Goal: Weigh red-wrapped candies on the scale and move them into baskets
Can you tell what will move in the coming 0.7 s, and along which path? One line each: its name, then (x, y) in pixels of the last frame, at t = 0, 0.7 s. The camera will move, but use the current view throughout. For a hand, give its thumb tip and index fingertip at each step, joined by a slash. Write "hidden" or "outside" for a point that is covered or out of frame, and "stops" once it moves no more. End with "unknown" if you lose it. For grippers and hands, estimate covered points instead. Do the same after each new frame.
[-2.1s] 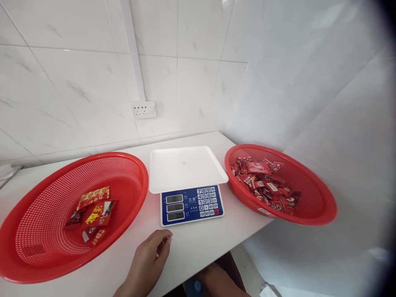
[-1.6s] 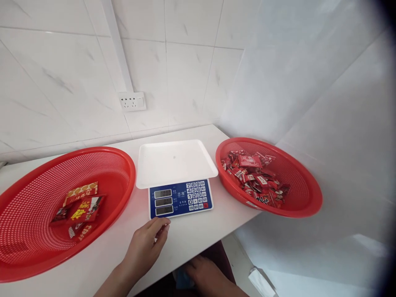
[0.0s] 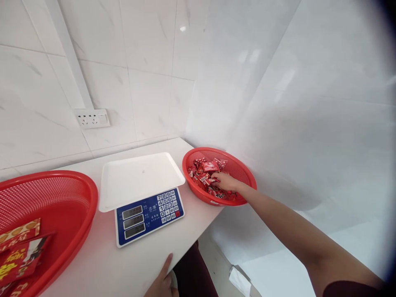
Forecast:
handful of red-wrapped candies: (212, 179) (156, 162)
right hand: (212, 182)/(210, 179) (154, 164)/(156, 162)

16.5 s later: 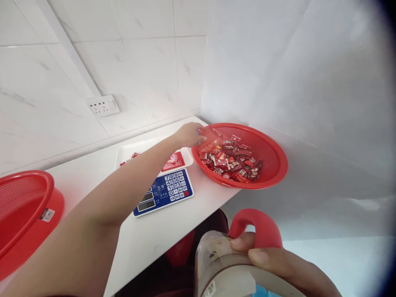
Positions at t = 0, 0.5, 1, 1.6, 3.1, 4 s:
drinking bottle with red handle and blue lid: hidden hidden hidden (213, 254) (218, 264) hidden
small blue bottle cap: (199, 132) (175, 135) (178, 211) (211, 219) hidden hidden
red-orange candy packet: (208, 137) (217, 162) stops
left hand: (205, 140)/(204, 133) (180, 145)/(186, 132) (180, 189)/(190, 190) (220, 225)/(219, 220) (219, 269)/(214, 245) (219, 246)/(221, 220)

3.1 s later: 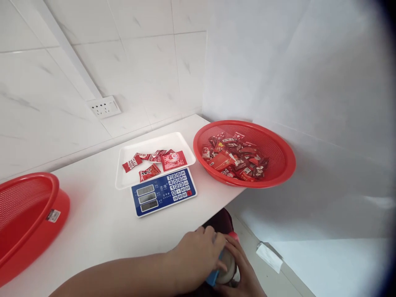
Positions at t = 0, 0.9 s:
left hand: (225, 271)/(219, 246) (224, 247)/(226, 221)

